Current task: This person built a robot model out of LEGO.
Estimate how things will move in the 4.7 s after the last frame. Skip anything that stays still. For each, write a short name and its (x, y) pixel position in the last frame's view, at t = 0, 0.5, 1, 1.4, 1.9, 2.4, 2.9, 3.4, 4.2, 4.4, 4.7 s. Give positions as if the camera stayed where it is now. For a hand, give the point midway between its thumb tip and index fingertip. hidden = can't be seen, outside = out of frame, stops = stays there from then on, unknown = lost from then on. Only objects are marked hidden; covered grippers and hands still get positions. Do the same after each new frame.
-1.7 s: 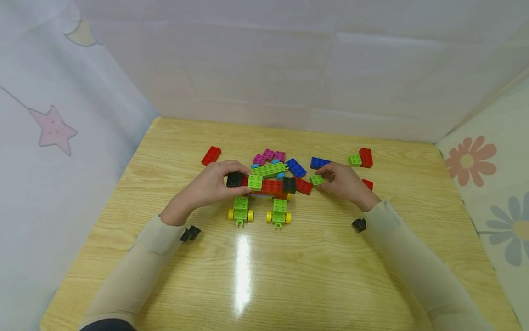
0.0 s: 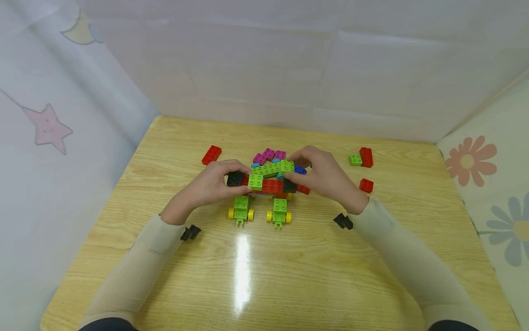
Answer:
small lime green square brick: (287, 166) (272, 177) (270, 181) stops
right hand: (280, 170) (266, 180) (262, 184) (262, 184) (262, 185) (262, 185) (262, 185) (271, 178) (308, 160) (312, 160) (318, 161)

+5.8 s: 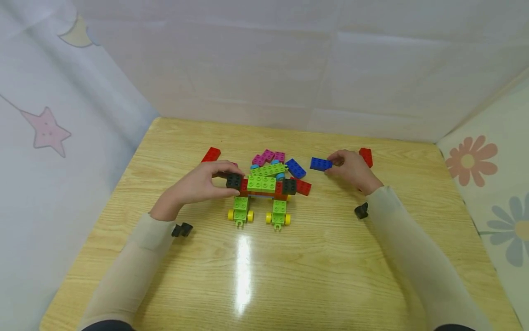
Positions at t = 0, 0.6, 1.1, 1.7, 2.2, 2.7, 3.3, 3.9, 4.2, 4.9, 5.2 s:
blue rectangular brick: (321, 165) (315, 163) (293, 164) (271, 171) (265, 177) (263, 178) stops
left hand: (235, 185) (232, 185) (232, 184) (237, 183) (242, 179) stops
right hand: (320, 166) (313, 166) (293, 167) (272, 174) (265, 180) (264, 180) (264, 183) (264, 185) (264, 184) (265, 182) (279, 174)

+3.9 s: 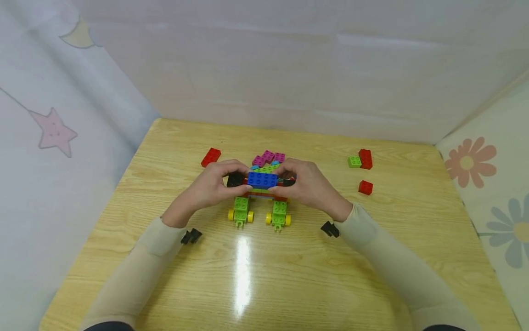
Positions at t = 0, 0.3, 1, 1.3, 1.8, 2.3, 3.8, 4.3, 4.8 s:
blue rectangular brick: (296, 171) (296, 171) (296, 171) (296, 171) (296, 171) (295, 168) (291, 161) (278, 160) (265, 169)
left hand: (245, 185) (244, 184) (244, 184) (243, 183) (242, 182) (243, 181) (243, 180) (243, 178) (242, 173)
right hand: (265, 186) (264, 184) (265, 183) (279, 175) (293, 169) (292, 172) (290, 167) (278, 166) (267, 173)

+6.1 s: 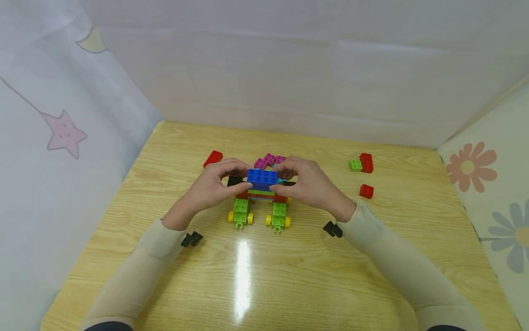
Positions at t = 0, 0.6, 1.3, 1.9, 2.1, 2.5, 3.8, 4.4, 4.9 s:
red rectangular brick: (303, 192) (303, 192) (303, 192) (303, 192) (303, 192) (303, 192) (301, 190) (301, 183) (294, 174)
right hand: (265, 182) (265, 182) (267, 182) (285, 177) (292, 178) (297, 183) (296, 193) (297, 185) (291, 177)

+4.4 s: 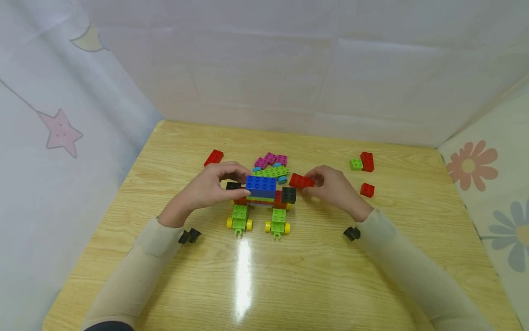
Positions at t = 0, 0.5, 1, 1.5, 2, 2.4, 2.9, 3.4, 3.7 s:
red rectangular brick: (302, 182) (294, 173) (290, 170) (279, 177) (279, 178) (278, 179) (278, 180) (278, 180) hidden
left hand: (242, 187) (243, 186) (246, 182) (253, 178) (258, 177) stops
right hand: (298, 184) (292, 176) (287, 173) (276, 180) (275, 182) stops

